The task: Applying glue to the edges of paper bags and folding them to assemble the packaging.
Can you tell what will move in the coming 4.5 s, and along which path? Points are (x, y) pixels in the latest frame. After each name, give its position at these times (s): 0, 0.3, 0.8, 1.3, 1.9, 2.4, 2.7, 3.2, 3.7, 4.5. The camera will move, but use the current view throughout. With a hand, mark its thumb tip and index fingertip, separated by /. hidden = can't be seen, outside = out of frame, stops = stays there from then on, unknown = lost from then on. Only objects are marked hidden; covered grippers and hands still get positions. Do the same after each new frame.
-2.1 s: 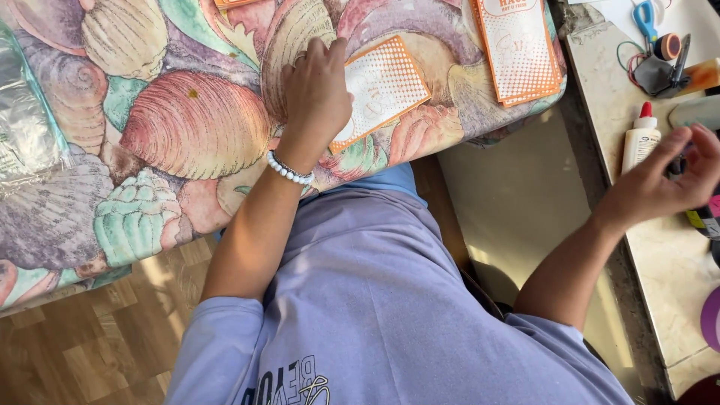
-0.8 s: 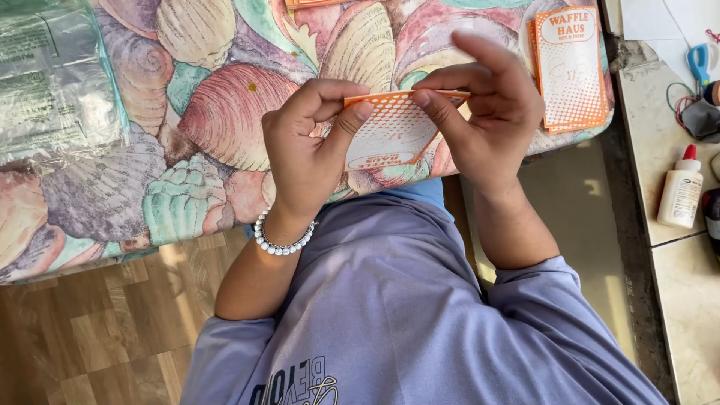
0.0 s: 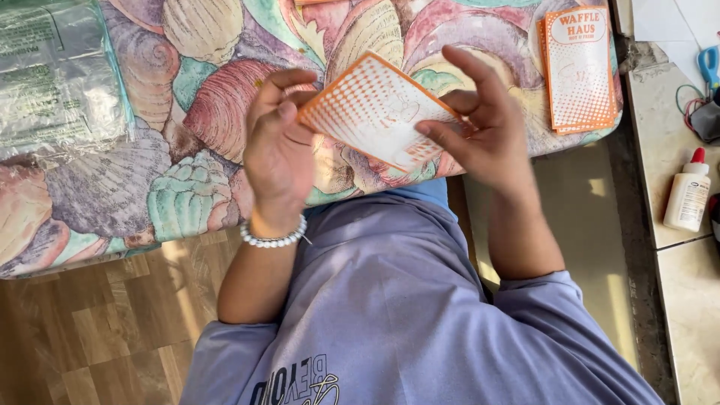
folded orange and white paper bag: (380, 113) (401, 119) (423, 107) (424, 100) (404, 101) (413, 101) (437, 141) (588, 72) (575, 40) hidden
small stack of Waffle Haus bags: (579, 70) (579, 70) (579, 70) (579, 70) (579, 70) (579, 70) (579, 70) (579, 70) (591, 28) outside
left hand: (301, 107)/(307, 85) (351, 91)/(346, 88) (344, 94)/(339, 87) (357, 79)/(355, 71) (390, 134)/(380, 82) (392, 132)/(373, 81) (420, 165)/(397, 119) (512, 101)/(496, 70) (582, 46)/(562, 14) outside
right hand: (418, 126)/(449, 50) (433, 119)/(472, 30) (490, 70)/(544, 19) (487, 52)/(510, 32) (388, 105)/(383, 77) (473, 82)/(472, 62) (455, 163)/(520, 119) (618, 81)/(681, 31) (594, 47)/(627, 33) outside

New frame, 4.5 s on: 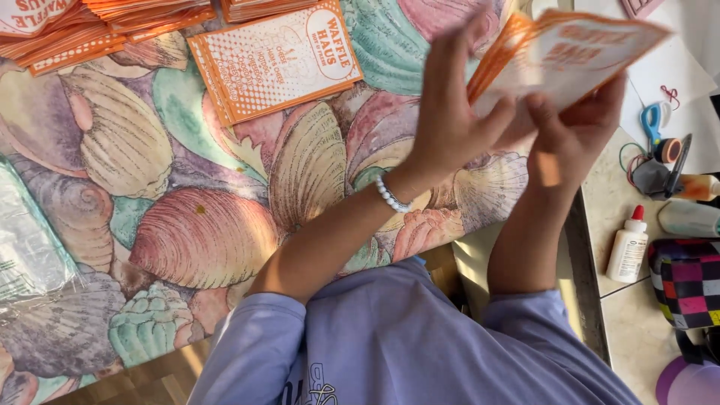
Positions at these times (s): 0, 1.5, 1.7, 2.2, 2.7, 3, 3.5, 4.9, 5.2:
small stack of Waffle Haus bags: (557, 65) (470, 20) (466, 20) (464, 24) (452, 25) stops
left hand: (504, 91)/(485, 17) (456, 68)/outside (426, 88)/outside (428, 89)/outside (387, 94)/(379, 1) (218, 112)/(180, 76) (214, 120)/(180, 85) (240, 122)/(153, 5) (243, 121)/(172, 7)
right hand: (526, 94)/(590, 46) (503, 13)/outside (498, 18)/outside (484, 22)/outside outside outside outside (270, 115)/(260, 88) (263, 109)/(259, 93)

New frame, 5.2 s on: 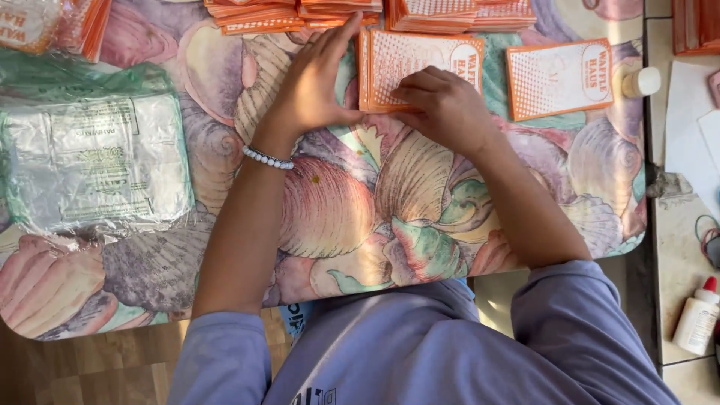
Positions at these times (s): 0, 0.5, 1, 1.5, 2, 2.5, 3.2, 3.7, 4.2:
Waffle Haus paper bag sheet: hidden hidden (407, 62) (452, 197) (421, 182) (419, 161) (463, 160) (482, 167) (465, 170)
Waffle Haus paper bag sheet: hidden hidden hidden hidden (350, 161) (300, 168) (305, 189) (303, 185) (291, 189)
Waffle Haus paper bag sheet: hidden hidden hidden hidden hidden hidden (418, 181) (446, 186) (446, 186)
left hand: (364, 120)/(356, 14) (360, 112)/(355, 14) (360, 111)/(354, 15) (398, 149)/(419, 159) (362, 211)/(340, 179) (335, 236)/(321, 191) (371, 248)/(366, 207) (360, 247)/(356, 203) (362, 250)/(356, 208)
right hand: (392, 112)/(394, 98) (396, 103)/(395, 97) (415, 72)/(417, 74) (487, 222)/(480, 216) (414, 194)/(429, 171) (426, 176)/(430, 170) (469, 169)/(474, 171) (481, 168)/(484, 171) (477, 165)/(477, 164)

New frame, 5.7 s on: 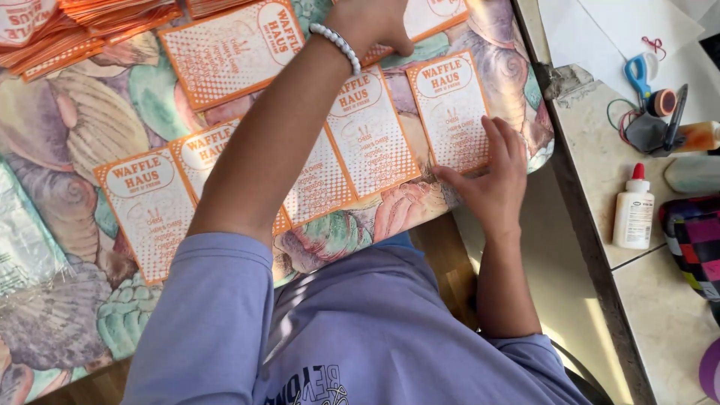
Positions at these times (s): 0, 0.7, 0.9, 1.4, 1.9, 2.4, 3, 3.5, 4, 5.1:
small stack of Waffle Haus bags: (430, 13) (383, 55) (383, 55) (383, 55) hidden hidden hidden hidden hidden hidden
white glue bottle with red tip: (633, 214) (633, 214) (633, 214) (633, 214) (633, 214) (639, 205) (704, 221) (583, 199) (476, 179) (470, 196)
Waffle Haus paper bag sheet: (453, 115) (446, 108) (441, 103) (420, 125) (437, 136) (437, 139) (428, 142) (432, 137) (429, 142) (432, 154)
right hand: (439, 166)/(485, 119) (463, 148)/(492, 134) (468, 144)/(491, 142) (434, 194)/(444, 152) (485, 175)/(488, 154) (620, 221)/(656, 211) (670, 229)/(717, 236) outside/(713, 210) (451, 188)/(462, 205) (436, 196)/(450, 212)

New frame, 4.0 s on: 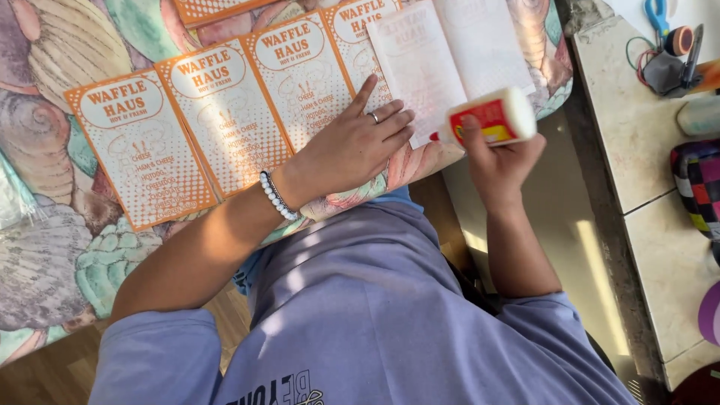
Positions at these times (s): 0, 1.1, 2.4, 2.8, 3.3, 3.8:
white glue bottle with red tip: (491, 120) (478, 137) (527, 112) (513, 118) (542, 105) (610, 118)
Waffle Haus paper bag sheet: (452, 62) (454, 78) (456, 79) (456, 79) (456, 80) (453, 74)
left hand: (397, 149)/(409, 134) (392, 148)/(407, 136) (391, 147)/(405, 137) (393, 149)/(405, 136) (392, 148)/(406, 136) (399, 116)/(432, 90)
right hand: (473, 117)/(482, 139) (456, 127)/(470, 146) (504, 102)/(516, 108) (494, 105)/(496, 121) (522, 96)/(535, 99) (617, 110)/(596, 114)

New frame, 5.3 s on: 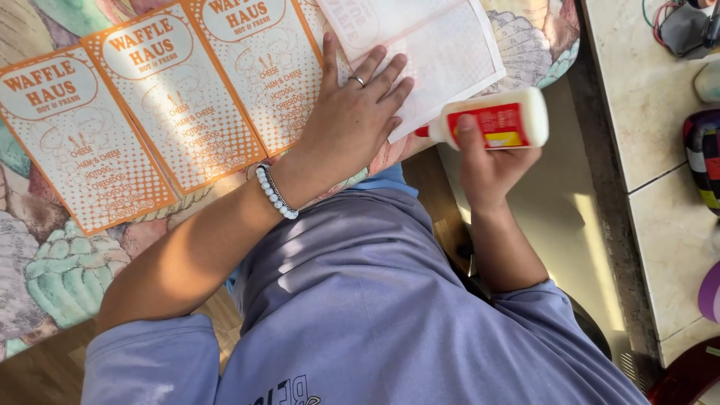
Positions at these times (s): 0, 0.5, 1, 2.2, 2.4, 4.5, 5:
white glue bottle with red tip: (493, 124) (486, 116) (496, 112) (517, 102) (556, 84) (624, 1) (654, 110)
right hand: (468, 115)/(482, 111) (460, 107)/(473, 112) (470, 101)/(485, 106) (496, 86)/(506, 97) (533, 68)/(545, 75) outside (657, 104)/(675, 120)

